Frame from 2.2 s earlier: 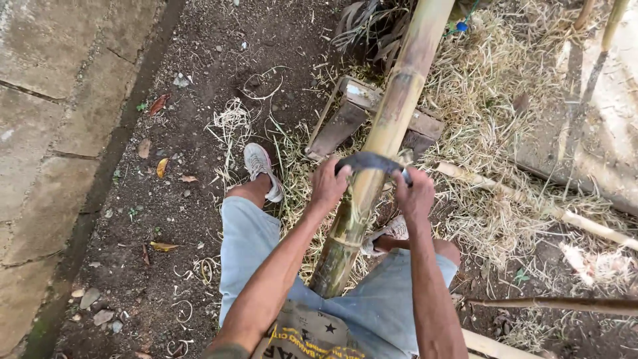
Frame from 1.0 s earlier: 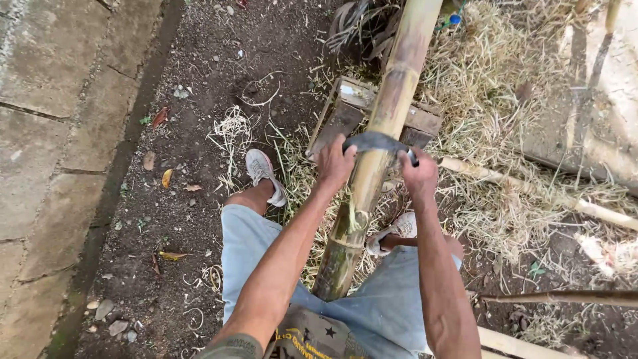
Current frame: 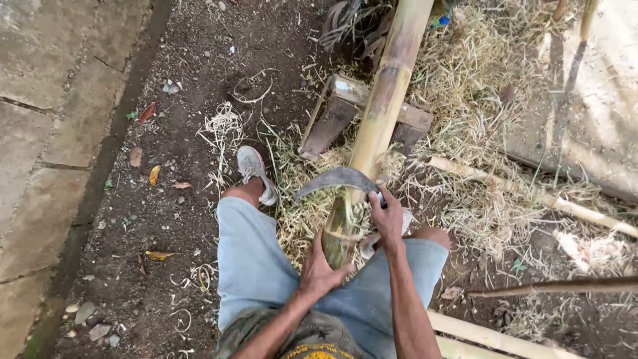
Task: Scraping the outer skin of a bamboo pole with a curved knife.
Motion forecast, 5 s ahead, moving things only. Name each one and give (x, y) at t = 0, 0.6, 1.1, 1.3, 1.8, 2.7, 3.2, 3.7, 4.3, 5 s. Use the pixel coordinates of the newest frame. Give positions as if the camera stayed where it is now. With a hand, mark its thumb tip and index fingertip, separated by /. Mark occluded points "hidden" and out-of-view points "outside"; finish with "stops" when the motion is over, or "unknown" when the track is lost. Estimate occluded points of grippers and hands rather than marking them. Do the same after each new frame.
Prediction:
curved knife: (347, 177) (343, 186) (347, 175) (383, 164) (380, 127) (350, 189) (376, 128) (356, 172) (361, 163) (352, 189)
thick bamboo pole: (373, 140) (383, 110) (375, 135) (374, 143) stops
left hand: (350, 262)/(319, 228) (349, 262)/(345, 236) (352, 260)/(327, 228) (361, 233)/(353, 211) (349, 128)/(343, 107) (325, 201)/(319, 202) (350, 134)/(345, 136) (332, 177)/(330, 185) (334, 170)/(333, 176) (326, 193)/(324, 196)
right hand: (373, 194)/(380, 188) (368, 196)/(377, 189) (374, 201)/(381, 196) (394, 207)/(388, 214) (408, 151)/(420, 156) (378, 205)/(387, 199) (403, 141)/(411, 140) (384, 187)/(392, 184) (389, 169)/(394, 175) (378, 201)/(385, 196)

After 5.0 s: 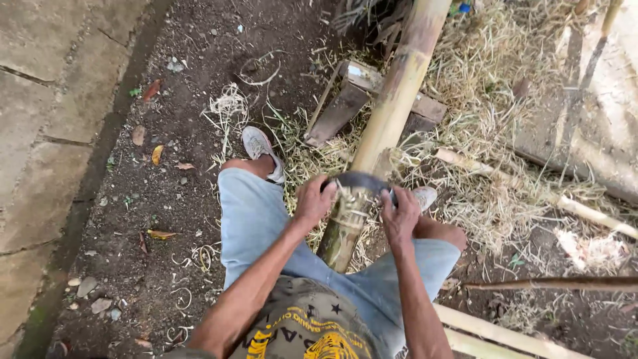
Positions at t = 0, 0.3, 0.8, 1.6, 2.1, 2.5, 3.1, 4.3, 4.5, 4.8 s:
curved knife: (360, 179) (381, 132) (359, 190) (389, 119) (367, 192) (397, 122) (367, 201) (372, 189) (375, 172) (384, 134)
left hand: (333, 182)/(331, 185) (356, 136)/(353, 142) (336, 192)/(330, 195) (365, 125)/(359, 124) (342, 197)/(335, 194) (375, 126)/(371, 129) (344, 200)/(338, 196) (349, 196)/(344, 192) (353, 175)/(347, 179) (357, 138)/(350, 136)
right hand: (386, 193)/(393, 188) (407, 145)/(411, 151) (387, 196)/(394, 192) (408, 136)/(411, 135) (389, 205)/(394, 196) (419, 141)/(421, 135) (388, 204)/(391, 196) (391, 207)/(394, 198) (397, 185)/(401, 178) (406, 145)/(412, 139)

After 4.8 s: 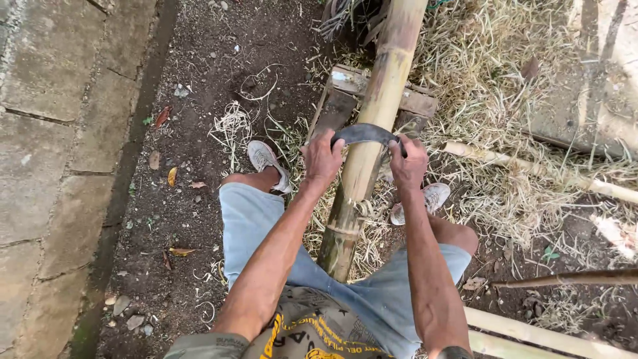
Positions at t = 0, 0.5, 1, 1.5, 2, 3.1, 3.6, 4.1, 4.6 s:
curved knife: (369, 133) (356, 202) (347, 169) (344, 177) (342, 183) (351, 191) (370, 125) (358, 168) (371, 137)
thick bamboo pole: (367, 146) (367, 146) (372, 133) (376, 115) (374, 122) stops
left hand: (341, 140)/(335, 138) (329, 207)/(323, 203) (358, 259)/(323, 222) (355, 249)/(340, 220) (341, 229)/(327, 201) (330, 197)/(328, 194) (343, 139)/(340, 143) (334, 177)/(334, 173) (343, 148)/(340, 154)
right hand: (393, 142)/(399, 135) (381, 209)/(386, 202) (375, 196)/(377, 188) (373, 195)/(378, 188) (373, 197)/(379, 190) (380, 192)/(388, 184) (402, 132)/(409, 125) (388, 181)/(393, 174) (404, 145)/(409, 139)

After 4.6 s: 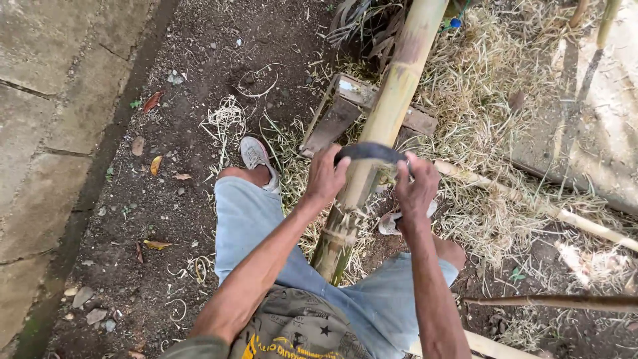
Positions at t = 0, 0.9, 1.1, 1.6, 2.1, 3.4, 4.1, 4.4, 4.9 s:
curved knife: (373, 151) (363, 186) (381, 145) (368, 157) (370, 183) (384, 152) (357, 213) (386, 162) (366, 199)
left hand: (346, 158)/(342, 164) (337, 193)/(333, 191) (357, 151)/(354, 153) (347, 157)/(344, 156) (344, 187)/(341, 184) (361, 154)/(358, 152) (333, 218)/(329, 212) (359, 166)/(356, 166) (345, 201)/(342, 196)
right hand: (403, 161)/(408, 156) (389, 199)/(393, 192) (411, 157)/(413, 151) (392, 170)/(393, 168) (395, 196)/(398, 194) (409, 165)/(405, 161) (379, 225)/(382, 215) (409, 173)/(410, 170) (379, 213)/(388, 204)

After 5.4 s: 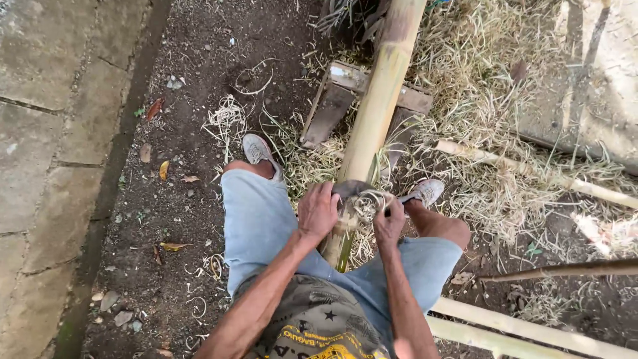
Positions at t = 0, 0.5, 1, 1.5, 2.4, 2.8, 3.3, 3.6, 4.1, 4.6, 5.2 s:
curved knife: (357, 187) (344, 177) (391, 150) (356, 158) (344, 159) (341, 161) (358, 129) (361, 117) (333, 192) (377, 73) (344, 184)
thick bamboo pole: (369, 132) (369, 132) (369, 119) (376, 107) (370, 116) (372, 108) (368, 122) stops
left hand: (337, 196)/(331, 186) (347, 234)/(342, 223) (358, 247)/(321, 210) (356, 240)/(325, 213) (355, 239)/(332, 212) (348, 237)/(340, 208) (325, 137)/(317, 124) (340, 132)/(340, 132) (313, 199)/(312, 198) (349, 87)/(345, 91) (321, 185)/(322, 185)
right hand: (381, 201)/(382, 195) (378, 204)/(377, 200) (403, 191)/(398, 188) (376, 189)/(372, 185) (375, 183)/(380, 178) (373, 180)/(376, 173) (382, 135)/(393, 134) (380, 123)/(396, 120) (356, 198)/(365, 193) (405, 76)/(415, 80) (370, 181)/(382, 178)

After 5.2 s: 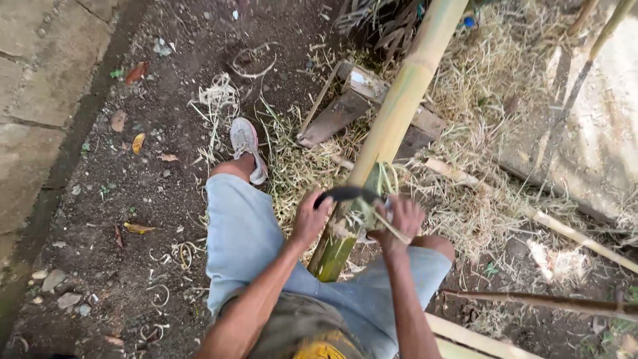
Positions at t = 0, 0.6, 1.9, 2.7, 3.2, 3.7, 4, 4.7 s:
curved knife: (354, 193) (389, 122) (390, 121) (393, 146) (378, 157) (393, 171) (422, 106) (371, 202)
left hand: (331, 191)/(331, 191) (362, 127)/(357, 135) (365, 125)/(358, 128) (369, 146)/(364, 150) (355, 158)/(350, 163) (372, 170)/(368, 170) (396, 109)/(390, 106) (352, 205)/(348, 200)
right hand: (381, 195)/(393, 192) (414, 131)/(422, 132) (412, 131)/(419, 138) (415, 162)/(421, 164) (400, 170)/(408, 169) (410, 185)/(416, 184) (440, 121)/(441, 123) (390, 217)/(397, 213)

